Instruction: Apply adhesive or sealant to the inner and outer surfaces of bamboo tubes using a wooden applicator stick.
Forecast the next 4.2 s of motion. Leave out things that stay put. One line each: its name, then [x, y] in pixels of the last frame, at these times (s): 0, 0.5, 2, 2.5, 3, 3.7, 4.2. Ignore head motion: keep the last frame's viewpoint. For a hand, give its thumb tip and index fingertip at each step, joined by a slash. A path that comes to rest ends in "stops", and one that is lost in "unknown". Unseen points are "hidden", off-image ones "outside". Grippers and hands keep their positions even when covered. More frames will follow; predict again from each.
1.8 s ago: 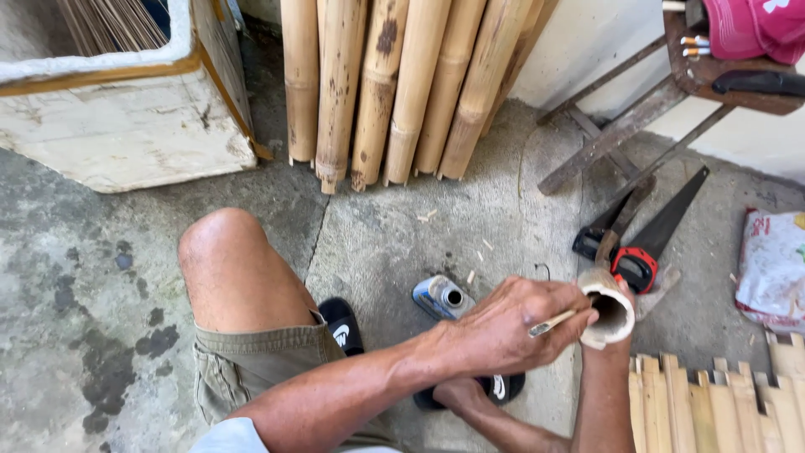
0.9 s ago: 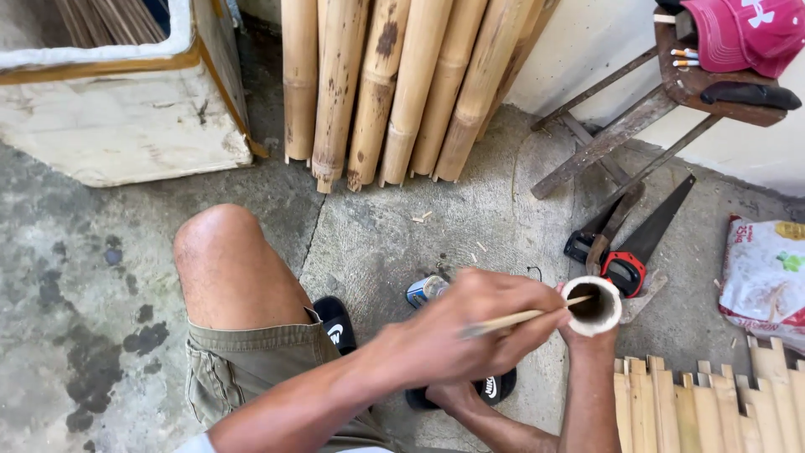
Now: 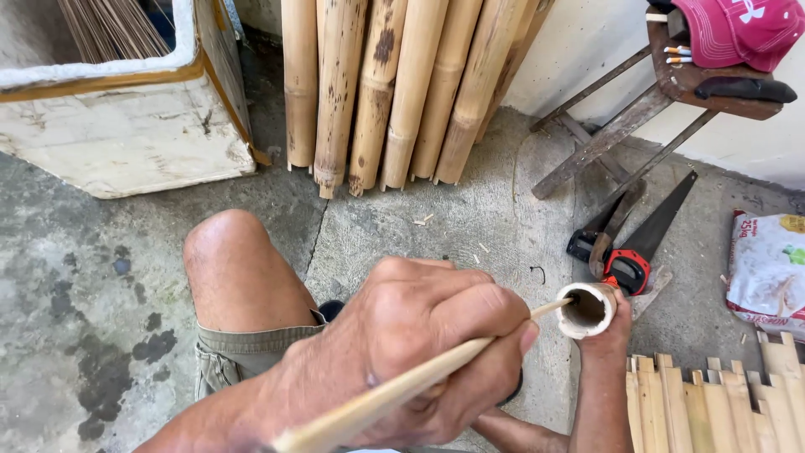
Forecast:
short hollow bamboo tube: [589, 308] [593, 309] [596, 313] [566, 299] [562, 306] [611, 316] [600, 306]
long wooden applicator stick with green tip: [509, 325] [513, 323] [564, 330] [543, 288] [542, 298] [420, 225] [403, 261]
left hand: [530, 333]/[501, 339] [542, 317]/[494, 343] [575, 334]/[572, 333] [556, 280]/[541, 289] [559, 303]/[553, 295] [421, 215]/[424, 215] [437, 261]/[441, 254]
right hand: [620, 293]/[594, 282] [619, 289]/[592, 284] [616, 286]/[592, 286] [593, 292]/[564, 276] [587, 294]/[560, 285] [646, 317]/[620, 300] [634, 309]/[607, 288]

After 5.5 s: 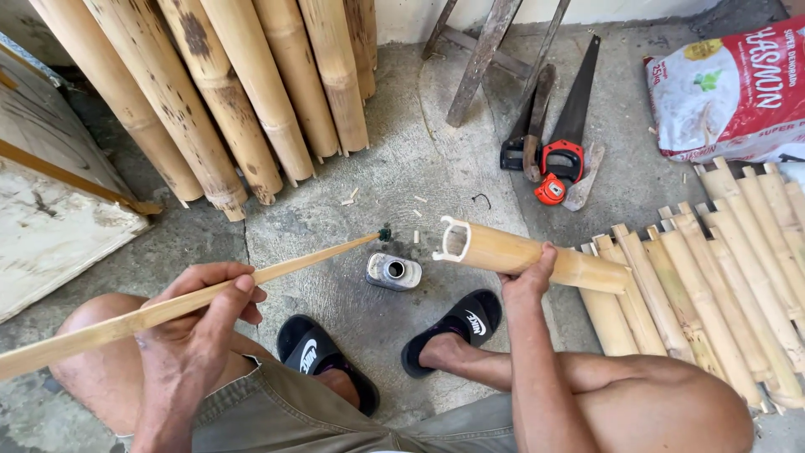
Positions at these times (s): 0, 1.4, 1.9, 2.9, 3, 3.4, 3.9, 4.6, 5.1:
short hollow bamboo tube: [535, 259] [529, 232] [536, 233] [528, 233] [529, 234] [528, 231] [526, 228] [531, 224] [532, 222]
long wooden applicator stick with green tip: [233, 284] [337, 261] [324, 271] [224, 309] [218, 314] [254, 289] [256, 302] [296, 334] [288, 330]
left hand: [242, 280]/[246, 269] [375, 261]/[370, 260] [364, 269]/[363, 268] [272, 292]/[287, 287] [247, 295]/[262, 290] [291, 263]/[302, 260] [292, 275]/[300, 269] [301, 326]/[308, 318] [278, 332]/[287, 320]
right hand: [548, 241]/[533, 244] [538, 216]/[522, 216] [540, 217]/[528, 219] [537, 216]/[526, 217] [536, 216]/[525, 219] [533, 214]/[521, 217] [537, 211]/[521, 210] [547, 208]/[522, 204] [549, 208]/[523, 204]

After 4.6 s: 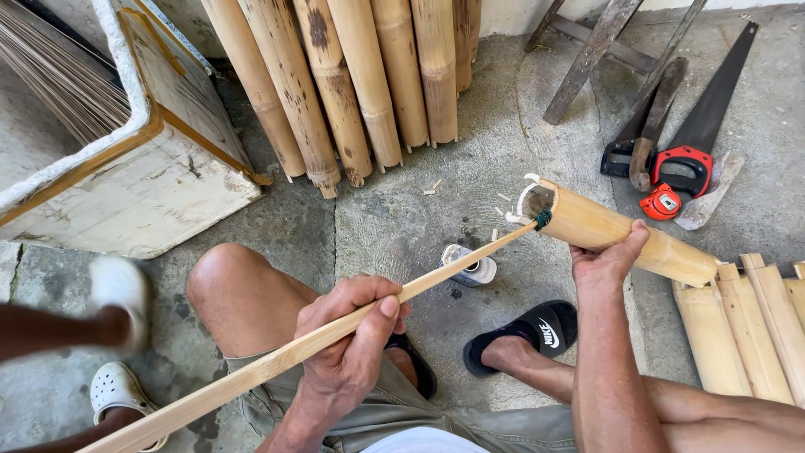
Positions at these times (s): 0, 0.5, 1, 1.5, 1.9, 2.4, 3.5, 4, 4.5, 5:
short hollow bamboo tube: [621, 237] [623, 235] [626, 236] [623, 236] [622, 236] [614, 228] [600, 223] [599, 222] [590, 222] [589, 218]
long wooden applicator stick with green tip: [384, 305] [376, 300] [379, 306] [382, 298] [386, 299] [337, 281] [349, 239] [340, 233] [336, 234] [328, 231]
left hand: [389, 298]/[396, 292] [367, 300]/[376, 291] [382, 299]/[388, 294] [373, 298]/[384, 287] [388, 296]/[395, 290] [318, 283]/[323, 274] [339, 236]/[350, 230] [328, 229]/[340, 223] [329, 231]/[338, 224] [319, 228]/[330, 221]
right hand: [645, 221]/[613, 215] [646, 222]/[615, 215] [650, 223]/[617, 216] [650, 222]/[616, 215] [649, 222]/[614, 215] [646, 218]/[612, 214] [636, 221]/[597, 210] [636, 222]/[595, 214] [626, 226]/[595, 209] [626, 225]/[585, 220]

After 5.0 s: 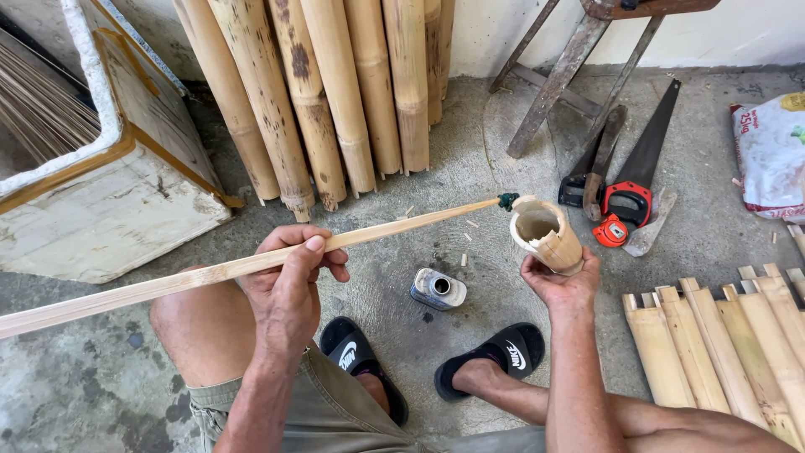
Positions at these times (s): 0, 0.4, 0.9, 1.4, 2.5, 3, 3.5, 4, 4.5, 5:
short hollow bamboo tube: [555, 244] [547, 253] [551, 257] [567, 257] [554, 263] [553, 263] [551, 262] [550, 263] [555, 261] [556, 258]
long wooden applicator stick with green tip: [321, 244] [311, 253] [279, 260] [331, 279] [347, 288] [329, 293] [292, 290] [334, 268] [347, 284] [348, 313]
left hand: [312, 240]/[323, 235] [302, 250]/[310, 245] [248, 259]/[260, 251] [370, 275]/[376, 274] [395, 282]/[397, 281] [377, 288]/[381, 287] [287, 286]/[296, 284] [341, 259]/[349, 257] [368, 271]/[377, 267] [364, 302]/[372, 297]
right hand: [587, 251]/[550, 245] [581, 248]/[551, 245] [582, 253]/[555, 255] [599, 251]/[568, 246] [580, 252]/[559, 258] [577, 252]/[557, 260] [573, 248]/[553, 259] [574, 248]/[552, 258] [575, 246]/[554, 255] [582, 246]/[558, 254]

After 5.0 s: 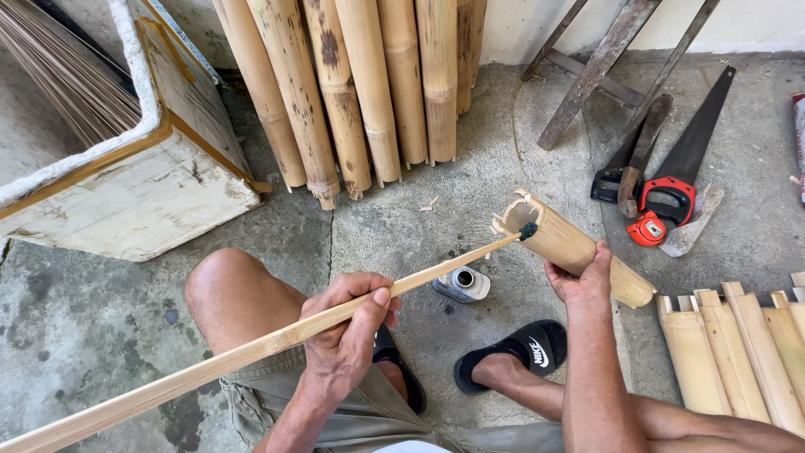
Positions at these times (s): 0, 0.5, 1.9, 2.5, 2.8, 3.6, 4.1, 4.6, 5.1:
short hollow bamboo tube: [577, 252] [580, 248] [580, 244] [573, 261] [585, 250] [577, 251] [577, 253] [597, 266] [593, 254]
long wooden applicator stick with green tip: [365, 302] [361, 316] [288, 286] [411, 316] [423, 326] [402, 330] [358, 312] [379, 335] [472, 305]
left hand: [381, 292]/[389, 287] [371, 307]/[380, 301] [273, 286]/[282, 278] [437, 308]/[437, 301] [446, 331]/[441, 312] [434, 346]/[426, 321] [387, 302]/[378, 299] [392, 330]/[376, 339] [490, 318]/[484, 307]
right hand: [606, 240]/[579, 248] [612, 239]/[583, 247] [620, 234]/[583, 227] [597, 229]/[577, 229] [598, 225]/[576, 230] [607, 230]/[566, 222] [611, 226]/[586, 225] [609, 240]/[569, 231] [603, 245]/[568, 234]

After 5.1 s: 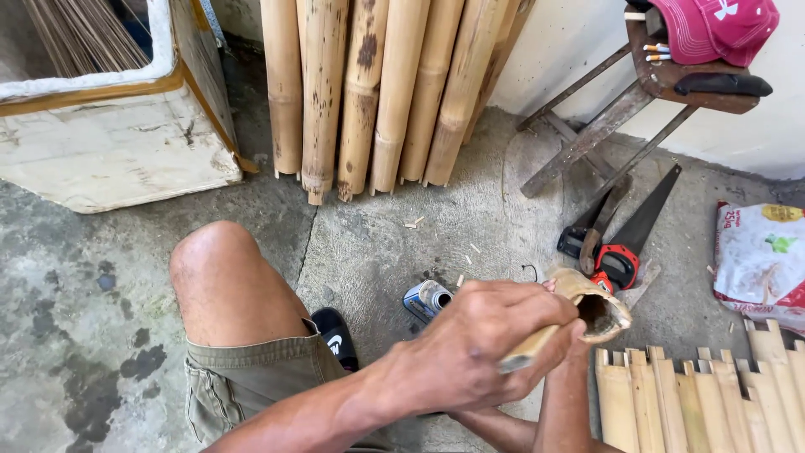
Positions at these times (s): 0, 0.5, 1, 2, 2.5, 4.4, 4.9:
short hollow bamboo tube: [586, 301] [592, 298] [582, 297] [581, 298] [583, 296] outside outside
long wooden applicator stick with green tip: [556, 326] [486, 319] [419, 279] [544, 332] [551, 333] hidden hidden
left hand: [573, 340]/[569, 330] [497, 334]/[496, 337] [425, 266]/[436, 273] [559, 334]/[549, 327] [529, 379]/[552, 345] unknown
right hand: [598, 295]/[566, 278] [600, 290]/[581, 282] [598, 285]/[571, 280] [614, 291]/[591, 280] [622, 288]/[589, 275] outside outside

